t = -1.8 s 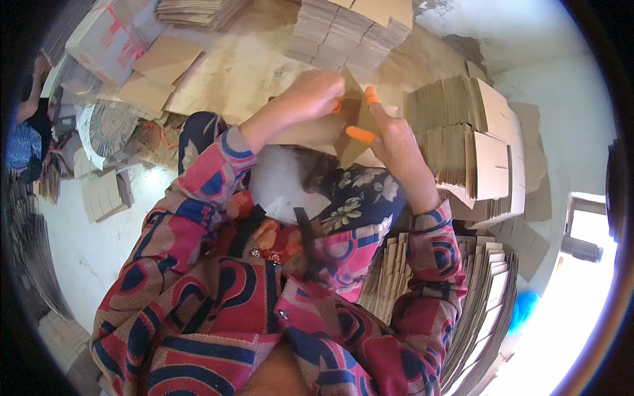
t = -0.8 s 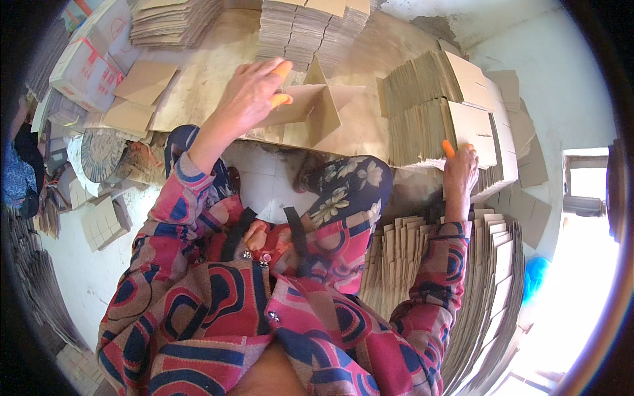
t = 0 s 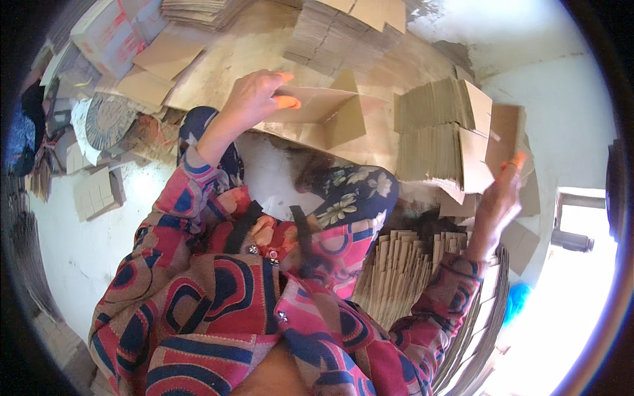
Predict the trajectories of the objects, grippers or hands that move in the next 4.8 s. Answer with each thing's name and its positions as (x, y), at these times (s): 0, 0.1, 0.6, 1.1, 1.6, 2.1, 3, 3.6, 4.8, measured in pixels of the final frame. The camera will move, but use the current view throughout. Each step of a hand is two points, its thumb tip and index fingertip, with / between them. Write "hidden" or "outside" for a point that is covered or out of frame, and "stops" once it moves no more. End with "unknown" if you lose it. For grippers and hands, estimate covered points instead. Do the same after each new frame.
long two-slot cardboard strip: (312, 104) (312, 105) (307, 110) (305, 109) (293, 115) (315, 113) (336, 103) (318, 131) (156, 68)
short one-slot cardboard card: (346, 114) (345, 114) (339, 139) (341, 140) (347, 138) (357, 91) (351, 92) hidden hidden
short one-slot cardboard card: (505, 141) (497, 105) (354, 64) (344, 60) (318, 75) (305, 100) (323, 122) hidden hidden
left hand: (294, 102)/(289, 80) (295, 101)/(291, 83) (297, 98)/(296, 96) (298, 96)/(296, 94) (303, 98)/(302, 97) (309, 102)/(306, 98) (321, 112)/(335, 81) (320, 122)/(320, 116) (239, 114)/(230, 109)
right hand: (508, 171)/(516, 154) (517, 155)/(534, 137) (435, 87)/(445, 59) (429, 78)/(436, 51) (380, 84)/(384, 57) (340, 118)/(340, 89) (350, 115)/(373, 95) (359, 127)/(351, 116) (461, 166)/(478, 169)

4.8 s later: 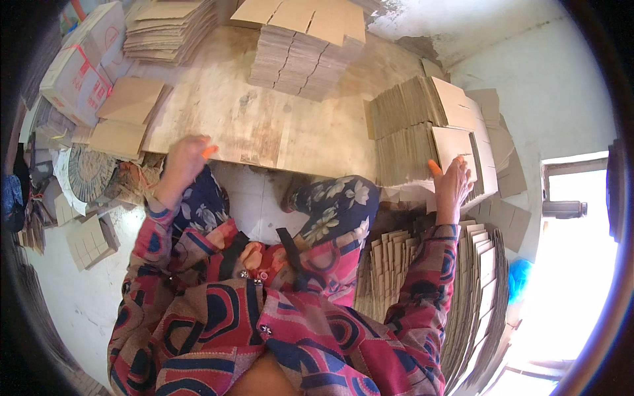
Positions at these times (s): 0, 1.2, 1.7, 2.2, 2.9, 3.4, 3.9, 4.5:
short one-slot cardboard card: (454, 150) (485, 125) (411, 100) (435, 110) (377, 125) (372, 116) (334, 122) (329, 122)
long two-slot cardboard strip: (299, 15) (299, 15) (296, 13) (296, 53) (298, 141) (301, 126) (293, 143) (293, 141)
left hand: (211, 148)/(202, 145) (264, 87)/(262, 61) (276, 32)/(280, 11) (285, 85)/(297, 63) (291, 133)/(290, 131) (294, 124)/(295, 122) (298, 129)/(301, 125) (299, 129)/(301, 121)
right hand: (437, 160)/(455, 160) (482, 163)/(506, 155) (423, 147)/(452, 141) (453, 167)/(493, 163) (409, 139)/(436, 107) (408, 119)/(429, 84) (355, 119)/(366, 82) (345, 130)/(354, 92)

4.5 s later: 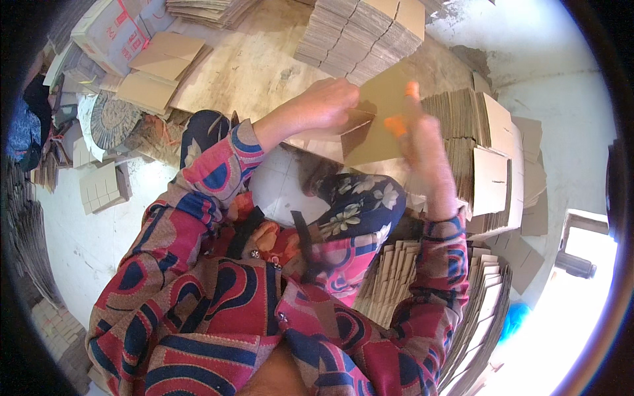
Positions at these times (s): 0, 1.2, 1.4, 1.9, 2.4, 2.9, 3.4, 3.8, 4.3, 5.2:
short one-slot cardboard card: (376, 117) (370, 134) (368, 138) (363, 157) (350, 158) (357, 161) (379, 106) (378, 143) hidden hidden
long two-slot cardboard strip: (332, 127) (342, 128) (337, 127) (321, 129) (313, 125) (304, 136) (328, 124) (361, 141) (361, 143) (154, 62)
short one-slot cardboard card: (489, 181) (497, 179) (519, 165) (403, 99) (387, 99) (339, 111) (327, 127) (343, 152) (381, 157) hidden
left hand: (341, 116)/(345, 108) (315, 122)/(306, 88) (311, 121)/(300, 90) (321, 119)/(317, 109) (315, 112)/(315, 111) (316, 117)/(318, 115) (321, 123)/(319, 111) (346, 136)/(397, 105) (350, 126)/(363, 115) (196, 64)/(195, 60)
right hand: (389, 128)/(406, 91) (485, 185)/(492, 183) (516, 182)/(535, 174) (453, 106)/(474, 74) (437, 101)/(454, 68) (373, 115)/(393, 74) (342, 143)/(368, 105) (477, 172)/(431, 121) (430, 172)/(412, 141) (392, 182)/(370, 175)

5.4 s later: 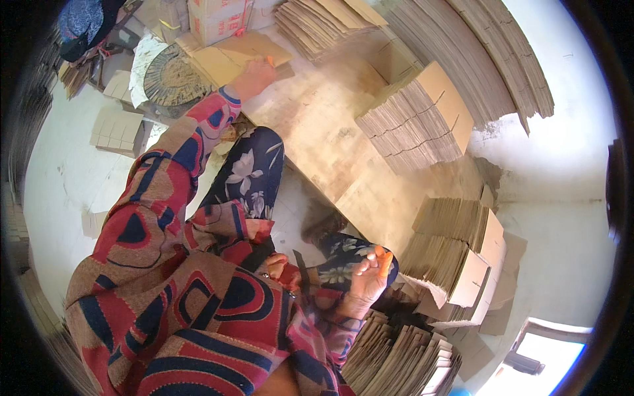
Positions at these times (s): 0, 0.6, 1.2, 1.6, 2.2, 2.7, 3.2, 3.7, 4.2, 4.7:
long two-slot cardboard strip: (238, 57) (251, 64) stops
short one-slot cardboard card: (470, 279) (470, 279) (471, 276) (499, 282) (462, 227) (458, 230) (463, 236) (474, 261) (455, 224) (448, 210)
long two-slot cardboard strip: (446, 102) (446, 102) (446, 102) (446, 102) (443, 103) (444, 111) (474, 98) (438, 189) (368, 188) (367, 190)
left hand: (271, 78)/(270, 74) (290, 190)/(288, 178) (285, 186)/(282, 177) (320, 171)/(324, 157) (430, 117)/(433, 105) (434, 119)/(433, 114) (466, 101)/(462, 95) (415, 181)/(435, 180) (376, 174)/(372, 172) (376, 176)/(372, 173)
right hand: (394, 263)/(382, 249) (453, 287)/(464, 293) (451, 279)/(452, 291) (477, 310)/(496, 306) (447, 275)/(458, 274) (445, 273)/(453, 272) (444, 280)/(454, 279) (463, 299)/(478, 300) (475, 262)/(491, 251) (473, 239)/(488, 224)

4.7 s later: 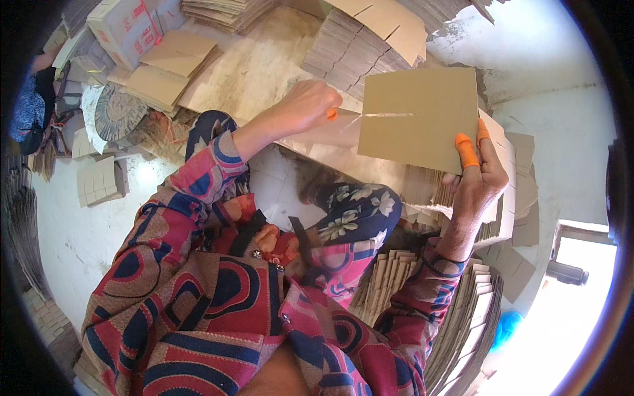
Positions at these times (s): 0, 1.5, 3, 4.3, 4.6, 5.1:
short one-slot cardboard card: (419, 117) (383, 118) (376, 148) (369, 166) (370, 166) (372, 172)
long two-slot cardboard strip: (327, 129) (322, 136) (344, 132) (330, 133) (332, 134) (322, 140)
short one-slot cardboard card: (488, 194) (488, 194) (483, 189) (408, 111) (407, 113) (372, 120)
left hand: (330, 111)/(324, 110) (348, 116)/(341, 110) (326, 125)/(324, 98) (325, 116)/(326, 114) (327, 117)/(327, 113) (334, 123)/(335, 118)
right hand: (461, 141)/(474, 120) (411, 114)/(412, 104) (459, 199)/(474, 203) (459, 132)/(471, 109) (456, 134)/(471, 108) (409, 133)/(423, 106)

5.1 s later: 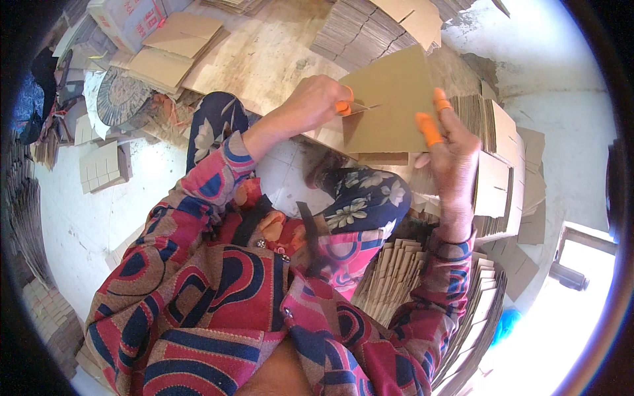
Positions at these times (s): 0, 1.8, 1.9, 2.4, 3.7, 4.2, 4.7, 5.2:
long two-slot cardboard strip: (332, 124) (161, 32) (152, 42) (175, 44) stops
short one-slot cardboard card: (491, 185) (491, 185) (491, 185) (500, 180) (508, 141) (512, 128) (508, 125) (458, 103)
long two-slot cardboard strip: (410, 16) (410, 16) (410, 16) (410, 16) (391, 4) outside (351, 107) (347, 112)
left hand: (345, 106)/(346, 101) (199, 62)/(200, 37) (181, 56)/(177, 41) (223, 55)/(209, 53) (368, 14)/outside outside (351, 98)/(348, 93) (351, 100)/(347, 95)
right hand: (424, 120)/(439, 92) (363, 152)/(371, 136) (362, 166)/(367, 152) (484, 190)/(498, 190) (506, 187)/(522, 185) (505, 179)/(530, 180) (524, 158)/(547, 155) (486, 119)/(506, 99)

